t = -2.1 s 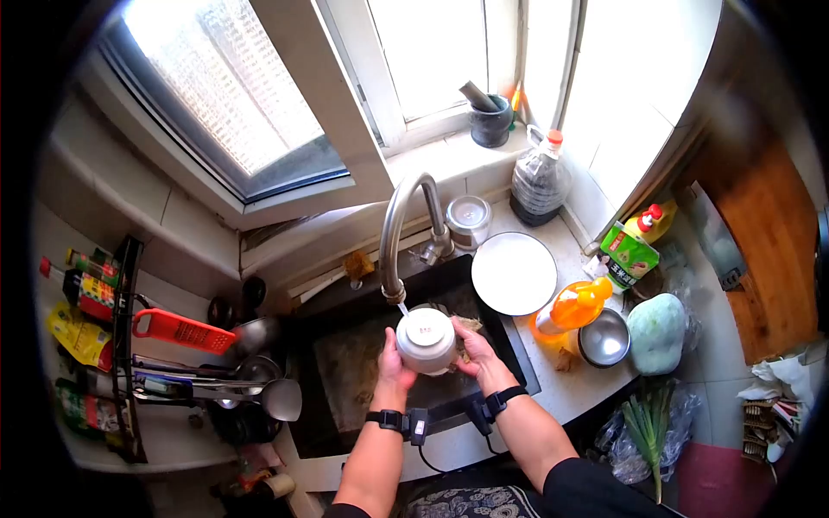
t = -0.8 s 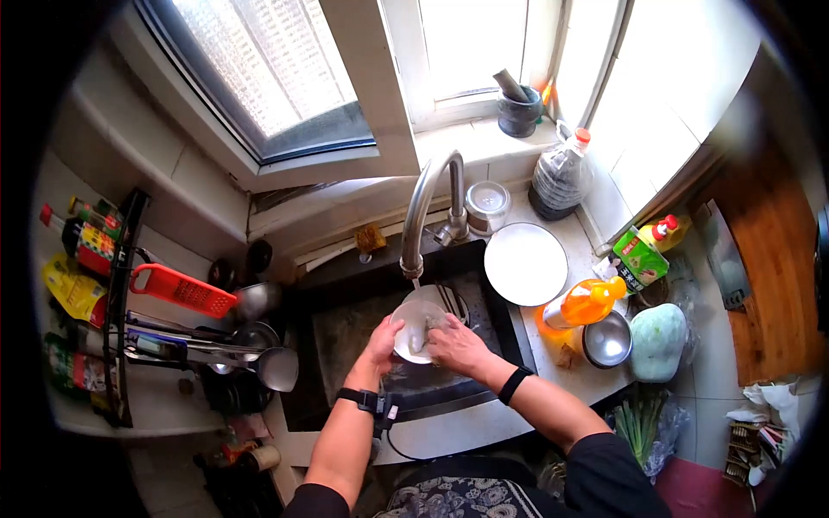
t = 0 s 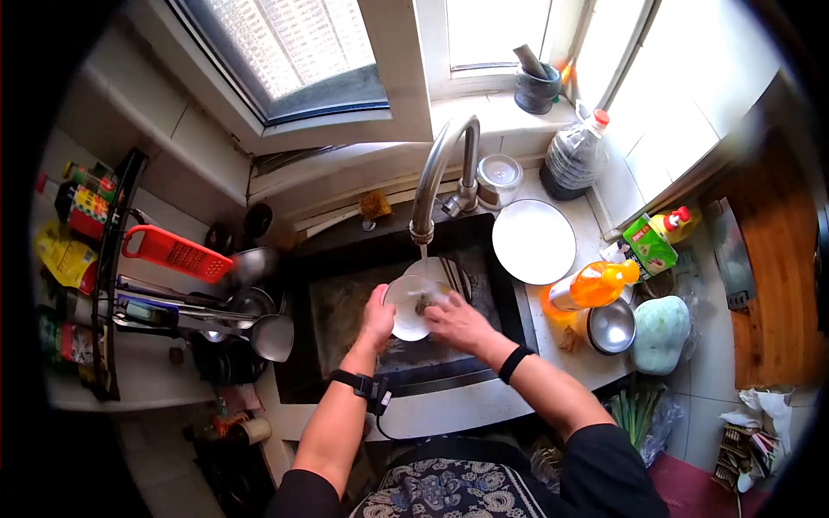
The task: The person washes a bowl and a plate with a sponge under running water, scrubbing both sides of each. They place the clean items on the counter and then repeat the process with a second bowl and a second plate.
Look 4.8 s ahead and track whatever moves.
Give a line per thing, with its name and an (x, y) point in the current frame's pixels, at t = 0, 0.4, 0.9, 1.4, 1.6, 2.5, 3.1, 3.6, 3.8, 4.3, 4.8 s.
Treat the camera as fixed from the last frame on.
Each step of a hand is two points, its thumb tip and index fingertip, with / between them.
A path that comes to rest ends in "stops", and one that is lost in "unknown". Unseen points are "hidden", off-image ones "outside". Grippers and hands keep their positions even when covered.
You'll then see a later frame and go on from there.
white bowl with dark rim: (412, 308) (413, 300) (419, 305) (419, 304) (408, 295) (397, 279) (424, 282) (435, 304) (439, 296) (432, 300) (396, 294)
brown loofah sponge: (425, 304) (454, 305) (448, 304) (449, 301) (458, 312) (473, 304) (483, 310) (470, 295) (469, 296) (458, 301) (461, 307)
left hand: (390, 305)/(389, 284) (397, 306)/(383, 286) (410, 319)/(383, 293) (410, 316)/(383, 291) (398, 306)/(377, 285) (389, 294)/(391, 281) (401, 284)/(406, 270) (419, 301)/(417, 282) (430, 303)/(416, 281) (427, 312)/(409, 286) (384, 312)/(371, 284)
right hand: (439, 331)/(432, 323) (442, 305)/(445, 304) (438, 306)/(438, 302) (443, 307)/(438, 304) (455, 306)/(447, 301) (469, 300)/(470, 294) (473, 308)/(477, 302) (449, 310)/(451, 292) (443, 307)/(471, 289) (435, 309)/(461, 297) (457, 292)/(462, 297)

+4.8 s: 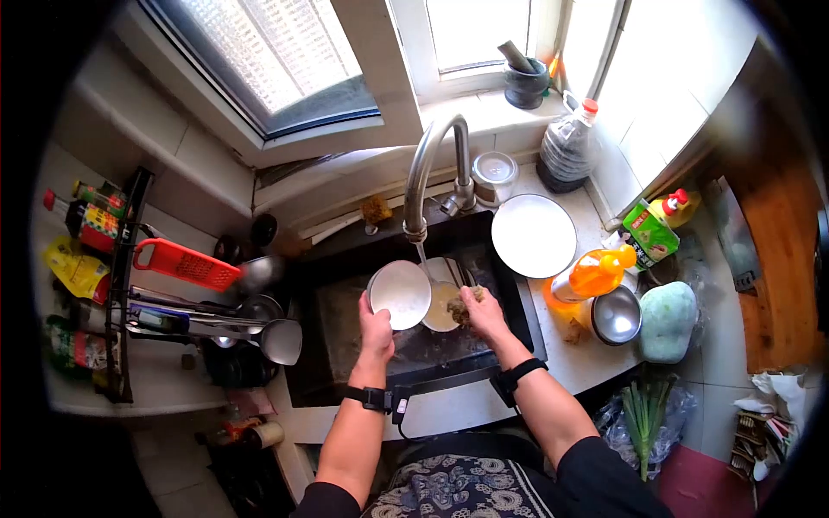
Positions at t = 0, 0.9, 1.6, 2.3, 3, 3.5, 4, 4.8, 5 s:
white bowl with dark rim: (399, 294) (369, 311) (378, 309) (387, 285) (411, 240) (427, 269) (422, 292) (388, 349) (300, 437)
brown loofah sponge: (464, 304) (451, 310) (398, 357) (415, 342) (486, 321) (486, 316) (500, 312) (481, 324) (478, 325)
left hand: (388, 312)/(374, 286) (354, 336)/(335, 307) (362, 334)/(339, 306) (366, 301)/(361, 279) (397, 254)/(378, 248) (413, 278)/(419, 270) (417, 308)/(440, 297) (394, 358)/(406, 347) (315, 418)/(329, 409)
right hand: (458, 289)/(465, 294) (447, 311)/(447, 307) (395, 368)/(379, 334) (411, 352)/(394, 326) (479, 318)/(478, 311) (481, 313)/(479, 309) (498, 306)/(494, 304) (478, 311)/(474, 307) (478, 314)/(475, 310)

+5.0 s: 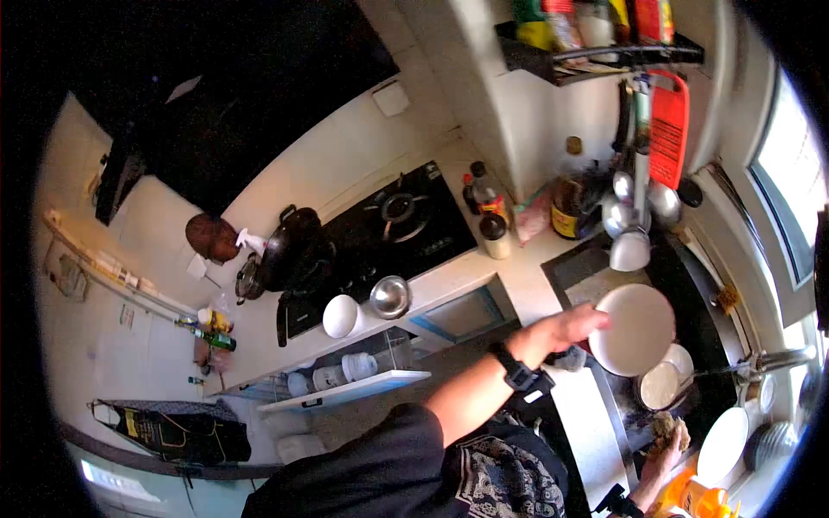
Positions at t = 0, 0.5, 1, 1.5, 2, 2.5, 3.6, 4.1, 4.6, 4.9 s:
white bowl with dark rim: (631, 329) (332, 292) (337, 313) (343, 313) (454, 348) hidden hidden hidden hidden hidden
white ceramic bowl: (658, 386) (658, 386) (658, 386) (658, 386) (658, 386) (650, 384) (677, 378) (678, 368) (690, 372) (694, 371)
brown loofah sponge: (666, 430) (659, 407) (659, 400) (674, 409) (673, 434) (668, 450) (669, 380) (676, 384) (678, 372) (678, 373)
left hand: (613, 323)/(618, 333) (323, 301)/(323, 303) (326, 319)/(320, 324) (328, 305)/(335, 307) (674, 366)/(666, 366) (645, 371)/(643, 362) (671, 363)/(669, 367) (675, 355)/(670, 363) (684, 360)/(685, 348) (688, 361)/(688, 352)
right hand: (678, 428)/(676, 422) (674, 401)/(669, 394) (671, 395)/(670, 387) (680, 402)/(679, 395) (681, 432)/(676, 429) (674, 448)/(669, 445) (668, 381)/(671, 373) (667, 392)/(665, 389) (673, 374)/(677, 368) (671, 381)/(675, 379)

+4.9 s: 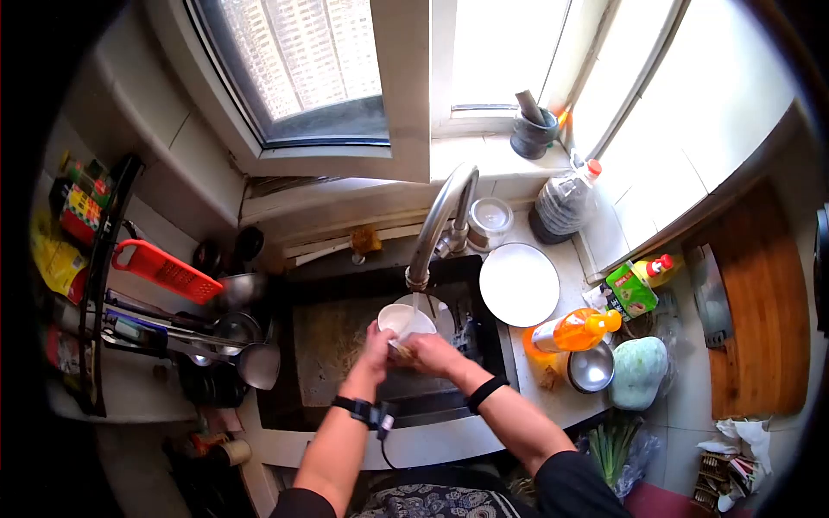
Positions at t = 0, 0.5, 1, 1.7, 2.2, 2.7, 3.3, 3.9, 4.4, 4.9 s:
white ceramic bowl: (405, 330) (415, 330) (419, 331) (407, 332) (397, 315) (389, 308) (408, 323) (416, 326) (405, 342) (406, 324)
brown loofah sponge: (400, 348) (442, 320) (460, 304) (451, 309) (402, 331) (413, 315) (454, 323) (413, 349) (420, 334) (402, 353)
left hand: (392, 333)/(389, 320) (382, 308)/(414, 313) (391, 320)/(410, 312) (388, 336)/(394, 320) (385, 326)/(396, 312) (387, 317)/(404, 303) (372, 315)/(393, 306) (392, 318)/(413, 319) (393, 329)/(402, 324) (398, 335)/(399, 325)
right hand: (403, 360)/(405, 351) (423, 315)/(416, 322) (446, 297)/(437, 303) (427, 302)/(415, 302) (391, 347)/(393, 333) (396, 337)/(396, 322) (441, 303)/(424, 304) (414, 367)/(407, 354) (426, 360)/(426, 358) (412, 359)/(402, 350)

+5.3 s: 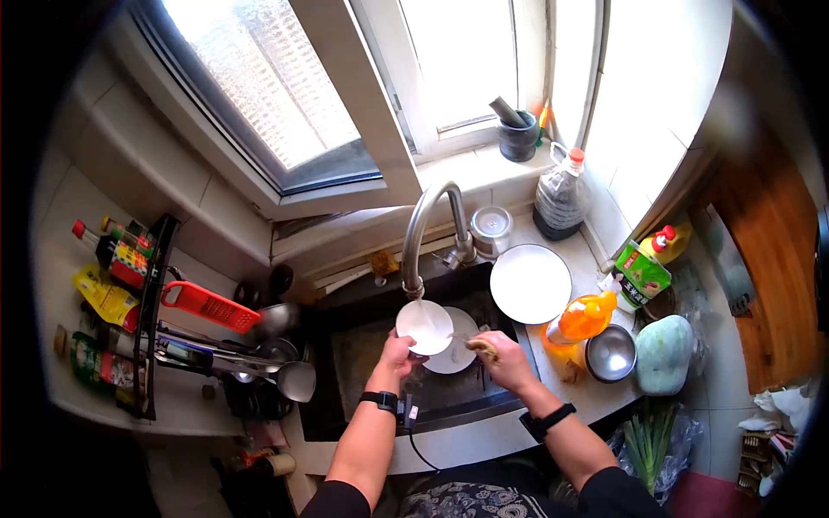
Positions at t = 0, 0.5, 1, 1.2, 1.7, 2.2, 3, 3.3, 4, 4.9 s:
white ceramic bowl: (424, 326) (434, 318) (424, 353) (396, 365) outside outside outside outside hidden hidden
white plate: (452, 341) (452, 341) (452, 341) (452, 341) (452, 341) (452, 341) (452, 341) (452, 341) (446, 341) (437, 353)
brown loofah sponge: (482, 347) (508, 362) (500, 371) (489, 373) (436, 391) (412, 398) (464, 372) (480, 370) (506, 385) (435, 358)
left hand: (414, 341)/(408, 323) (418, 331)/(415, 305) (426, 370)/(428, 348) (389, 382)/(357, 365) outside outside outside (375, 391)/(376, 388) (422, 338)/(411, 333) (419, 375)/(423, 369)
right hand: (480, 352)/(476, 341) (508, 368)/(509, 358) (500, 376)/(497, 369) (491, 377)/(488, 369) (438, 395)/(433, 384) (409, 405)/(404, 392) (463, 375)/(456, 371) (476, 375)/(473, 371) (506, 390)/(509, 379) (437, 369)/(434, 359)

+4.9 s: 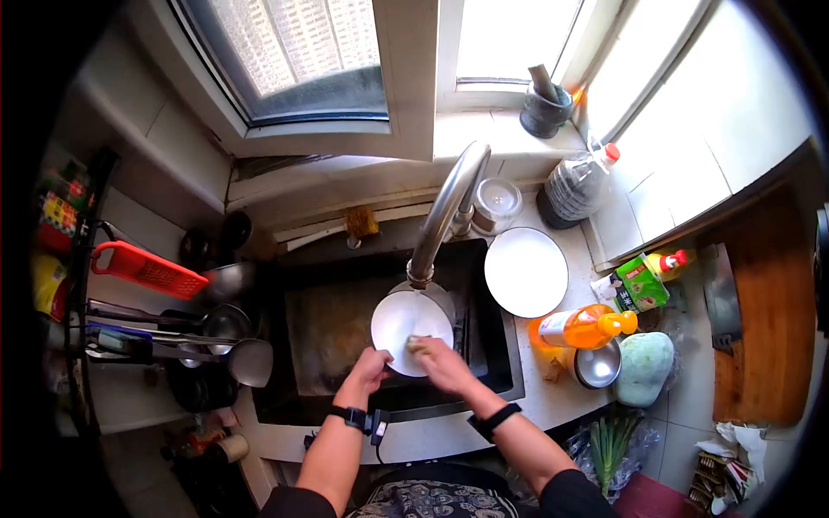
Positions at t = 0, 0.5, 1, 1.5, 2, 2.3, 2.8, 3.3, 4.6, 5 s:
white plate: (412, 333) (406, 339) (401, 331) (414, 313) (409, 327) (403, 332) (396, 329) (400, 332) (398, 332) (414, 343)
brown loofah sponge: (416, 344) (381, 304) (444, 311) (417, 358) (474, 317) (471, 303) (353, 339) (459, 306) (455, 309) (432, 290)
left hand: (391, 358)/(396, 350) (377, 368)/(387, 352) (380, 362)/(387, 344) (385, 333)/(403, 322) (369, 326)/(385, 319) (366, 350)/(374, 326) (377, 339)/(381, 322) (383, 363)/(382, 333) (371, 364)/(382, 332) (399, 360)/(403, 338)
right hand: (418, 358)/(414, 346) (383, 335)/(377, 306) (442, 353)/(433, 333) (420, 375)/(413, 367) (454, 324)/(448, 311) (456, 299)/(450, 299) (358, 358)/(351, 343) (445, 298)/(446, 300) (439, 301)/(437, 302) (423, 289)/(428, 276)

